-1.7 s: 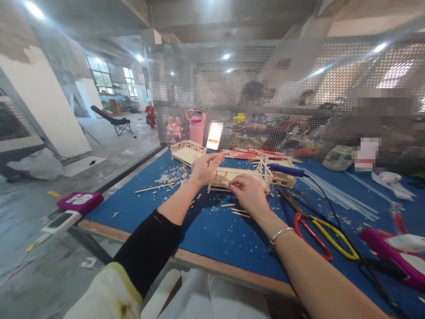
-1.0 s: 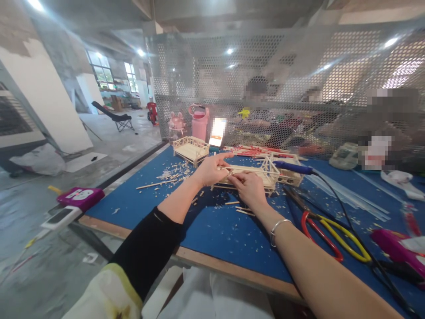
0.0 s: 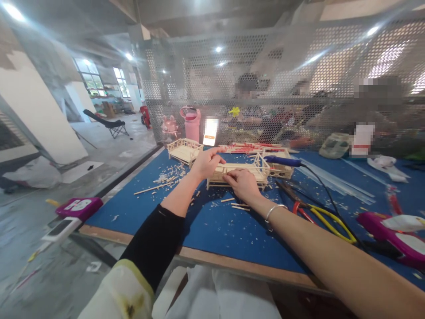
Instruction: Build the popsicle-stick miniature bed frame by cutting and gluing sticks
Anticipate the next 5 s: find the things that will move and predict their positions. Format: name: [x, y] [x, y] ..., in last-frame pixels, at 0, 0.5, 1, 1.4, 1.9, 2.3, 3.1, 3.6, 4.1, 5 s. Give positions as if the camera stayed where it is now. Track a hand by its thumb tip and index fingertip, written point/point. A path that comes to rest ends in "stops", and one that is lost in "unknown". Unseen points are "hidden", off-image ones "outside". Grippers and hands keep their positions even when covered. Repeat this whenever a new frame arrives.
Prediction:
short wooden stick: [228, 199] [228, 199] [228, 199] [228, 199] [228, 199] [228, 199] [227, 199] [229, 171] stops
left hand: [218, 158]/[227, 152] [226, 165]/[232, 156] [230, 166]/[234, 153] [229, 167]/[232, 149] [230, 171]/[235, 156] [230, 171]/[235, 156] [216, 149]/[221, 155] [224, 164]/[229, 157] [225, 171]/[231, 158] [222, 161]/[229, 156]
right hand: [224, 177]/[224, 182] [228, 176]/[226, 182] [229, 175]/[227, 179] [228, 175]/[226, 179] [235, 188]/[240, 196] [231, 176]/[229, 178] [227, 194]/[226, 197] [229, 172]/[230, 174] [228, 176]/[230, 175] [230, 175]/[228, 178]

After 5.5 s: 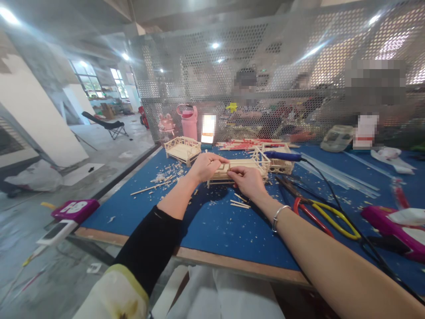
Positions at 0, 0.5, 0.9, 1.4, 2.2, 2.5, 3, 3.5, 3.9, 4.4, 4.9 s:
short wooden stick: [226, 167] [214, 163] [205, 160] [195, 156] [196, 157] [196, 158] [195, 158] hidden hidden hidden hidden
left hand: [218, 162]/[229, 164] [203, 150]/[213, 144] [185, 157]/[187, 151] [192, 165]/[194, 159] [194, 167]/[195, 160] [194, 167]/[196, 161] [195, 167]/[197, 161] [196, 165]/[200, 164] [200, 167]/[201, 164] [201, 165]/[204, 167] [202, 167]/[205, 167]
right hand: [227, 172]/[226, 174] [246, 174]/[237, 172] [291, 150]/[288, 145] [304, 244]/[304, 252] [302, 245]/[310, 256] [300, 242]/[303, 252] [277, 231]/[277, 233] [289, 220]/[280, 200] [283, 157]/[280, 149] [270, 161]/[274, 148] [230, 177]/[230, 175]

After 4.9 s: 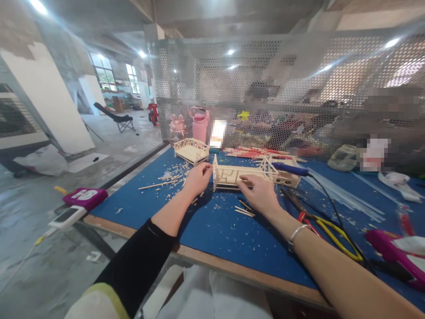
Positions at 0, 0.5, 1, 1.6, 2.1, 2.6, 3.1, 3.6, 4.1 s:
left hand: [211, 169]/[213, 170] [211, 175]/[216, 170] [211, 175]/[216, 170] [211, 175]/[216, 170] [211, 175]/[216, 170] [237, 170]/[241, 159] stops

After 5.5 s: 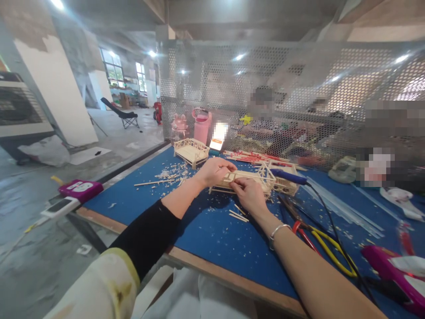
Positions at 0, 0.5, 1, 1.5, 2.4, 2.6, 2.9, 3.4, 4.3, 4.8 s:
left hand: [225, 169]/[235, 171] [225, 170]/[236, 174] [192, 155]/[194, 151] [207, 168]/[208, 168] [242, 210]/[241, 199] [309, 258]/[282, 211] [354, 259]/[315, 229] [297, 224]/[289, 225] [220, 174]/[215, 162] [218, 175]/[217, 172]
right hand: [231, 183]/[230, 189] [231, 184]/[230, 186] [272, 178]/[263, 175] [237, 199]/[237, 211] [262, 192]/[261, 189] [280, 186]/[281, 183] [314, 165]/[318, 165] [272, 173]/[275, 171] [228, 184]/[228, 179] [234, 185]/[233, 180]

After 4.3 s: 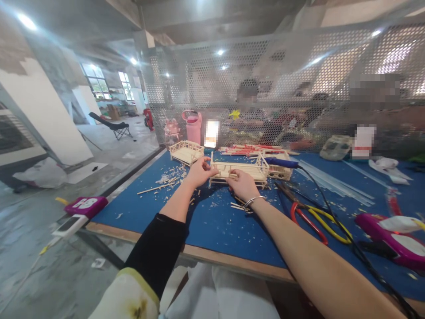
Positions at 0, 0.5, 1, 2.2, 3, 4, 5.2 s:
left hand: [218, 171]/[211, 160] [216, 173]/[214, 170] [209, 160]/[210, 166] [207, 163]/[208, 163] [206, 169]/[207, 167] [207, 171]/[210, 170] unknown
right hand: [226, 179]/[225, 174] [232, 180]/[230, 175] [238, 170]/[247, 183] [240, 172]/[237, 179] [235, 180]/[236, 184] [235, 172]/[236, 181] [233, 183]/[228, 175]

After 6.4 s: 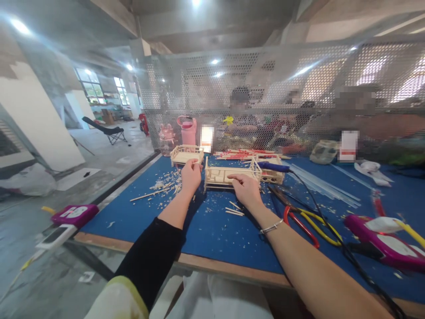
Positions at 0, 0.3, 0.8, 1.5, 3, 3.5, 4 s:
blue hot glue gun: [274, 167] [274, 167] [274, 167] [273, 162] [246, 175] stops
left hand: [196, 165]/[198, 160] [199, 168]/[201, 163] [199, 169]/[202, 164] [201, 169]/[205, 166] [204, 173]/[205, 170] stops
right hand: [235, 181]/[226, 179] [235, 180]/[226, 179] [253, 170]/[247, 165] [278, 169]/[280, 167] [248, 182]/[251, 189] [248, 180]/[253, 188] [247, 180]/[255, 188]

